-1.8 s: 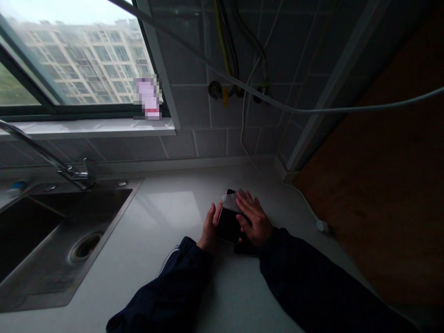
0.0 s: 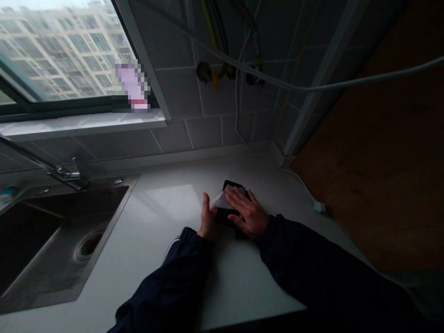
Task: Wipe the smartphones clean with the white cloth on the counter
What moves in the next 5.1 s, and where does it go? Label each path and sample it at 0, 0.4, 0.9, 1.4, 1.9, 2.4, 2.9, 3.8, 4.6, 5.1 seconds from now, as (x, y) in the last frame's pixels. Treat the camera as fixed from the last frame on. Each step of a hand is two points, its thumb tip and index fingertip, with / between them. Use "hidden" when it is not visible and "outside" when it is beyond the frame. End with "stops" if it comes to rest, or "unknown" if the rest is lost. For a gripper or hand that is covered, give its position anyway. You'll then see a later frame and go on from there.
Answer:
white cloth: (225, 198) (226, 206) (226, 205) (226, 204) (230, 199) (233, 191) (229, 200) (228, 206) (233, 189) (231, 194)
left hand: (207, 192)/(230, 189) (207, 191)/(229, 189) (210, 193)/(228, 191) (210, 192)/(227, 191) (212, 192)/(230, 189) (215, 191)/(233, 186) (215, 190)/(231, 189) (211, 192)/(230, 189) (222, 194)/(234, 188) (216, 191)/(234, 191)
right hand: (228, 216)/(224, 194) (224, 235)/(216, 208) (224, 232)/(217, 207) (224, 230)/(216, 209) (228, 219)/(223, 198) (235, 204)/(231, 187) (228, 221)/(222, 201) (225, 237)/(216, 210) (233, 209)/(228, 190) (229, 221)/(224, 197)

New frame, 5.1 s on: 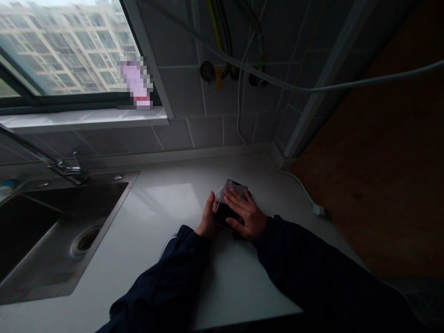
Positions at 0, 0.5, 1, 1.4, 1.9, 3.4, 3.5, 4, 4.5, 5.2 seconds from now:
white cloth: (230, 193) (234, 190) (223, 204) (232, 189) (223, 203) (228, 193) (228, 193) (225, 203) (228, 194) (223, 205)
left hand: (215, 189)/(233, 191) (211, 190)/(232, 188) (205, 188)/(228, 190) stops
right hand: (227, 220)/(223, 196) (233, 207)/(225, 192) (226, 226)/(217, 213) (234, 206)/(227, 193) (225, 231)/(218, 212) (228, 214)/(224, 195) (227, 215)/(225, 195) (223, 232)/(216, 205) (227, 214)/(225, 192) (222, 231)/(214, 209)

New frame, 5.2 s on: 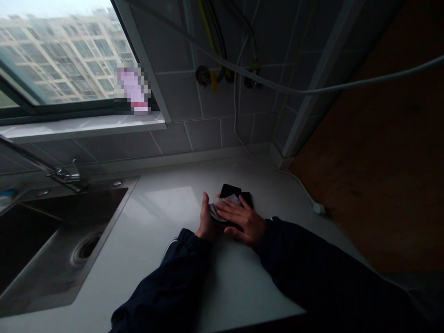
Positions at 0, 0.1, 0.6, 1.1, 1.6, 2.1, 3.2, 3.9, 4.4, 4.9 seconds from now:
white cloth: (223, 207) (224, 203) (222, 212) (226, 201) (228, 196) (223, 208) (222, 210) (225, 200) (226, 202) (225, 204)
right hand: (223, 233)/(214, 211) (224, 223)/(217, 206) (224, 240)/(213, 217) (227, 227)/(219, 205) (230, 217)/(224, 198) (225, 229)/(217, 208) (227, 243)/(217, 215) (230, 218)/(222, 203) (230, 221)/(221, 204) (236, 225)/(221, 206)

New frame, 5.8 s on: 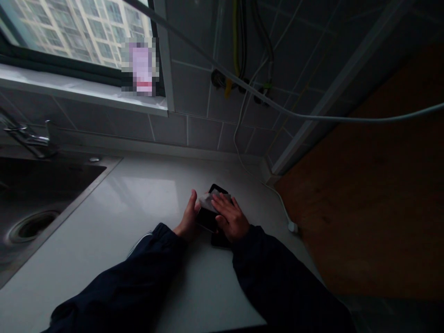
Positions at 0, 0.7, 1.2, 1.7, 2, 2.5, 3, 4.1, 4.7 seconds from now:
left hand: (197, 191)/(216, 191) (199, 191)/(216, 189) (202, 193)/(217, 191) (202, 193)/(216, 193) (203, 193)/(218, 194) (201, 193)/(215, 191) (197, 193)/(214, 194) (205, 200)/(218, 199) (197, 193)/(214, 194)
right hand: (215, 219)/(208, 202) (213, 227)/(205, 207) (215, 216)/(210, 201) (213, 222)/(206, 203) (212, 223)/(204, 208) (209, 228)/(204, 207) (214, 217)/(211, 199) stops

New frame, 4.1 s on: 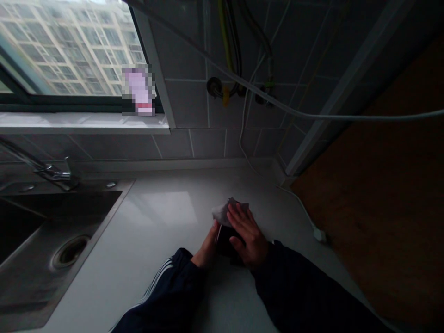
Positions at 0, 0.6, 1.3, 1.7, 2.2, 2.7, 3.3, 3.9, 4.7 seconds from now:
black smartphone with light edge: (230, 233) (228, 226) (229, 228) (227, 223) (230, 228) (225, 222) (227, 220) (223, 220) (228, 224)
white cloth: (228, 212) (230, 211) (228, 212) (225, 222) (229, 211) (223, 223) (225, 219) (224, 226) (231, 207)
left hand: (218, 218)/(232, 213) (210, 210)/(228, 206) (212, 210)/(231, 207) (211, 208)/(229, 205) (211, 209)/(232, 207) (204, 208)/(227, 202) (207, 206)/(227, 202) (203, 206)/(224, 201) (210, 207)/(226, 202)
right hand: (230, 240)/(226, 213) (229, 237)/(226, 213) (231, 232)/(225, 212) (226, 239)/(217, 226) (229, 234)/(224, 213) (229, 240)/(221, 224) (232, 233)/(224, 219) (233, 245)/(223, 228) (230, 230)/(231, 204)

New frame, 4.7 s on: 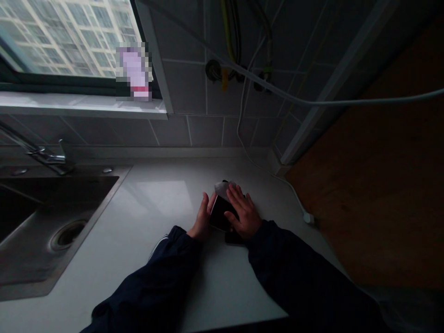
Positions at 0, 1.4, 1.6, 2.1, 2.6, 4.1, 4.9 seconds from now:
black smartphone with light edge: (223, 207) (228, 215) (228, 216) (222, 206) (210, 198) stops
white cloth: (226, 191) (232, 188) (231, 189) (242, 195) (243, 200) stops
left hand: (207, 191)/(222, 188) (222, 203)/(230, 194) (219, 201)/(230, 196) (206, 192)/(223, 188) (211, 192)/(199, 183) (216, 206)/(203, 189) (243, 229)/(243, 203)
right hand: (225, 212)/(227, 189) (240, 200)/(234, 187) (239, 202)/(232, 188) (245, 192)/(243, 190) (244, 193)/(242, 190) (247, 194)/(243, 192) (247, 196)/(241, 194)

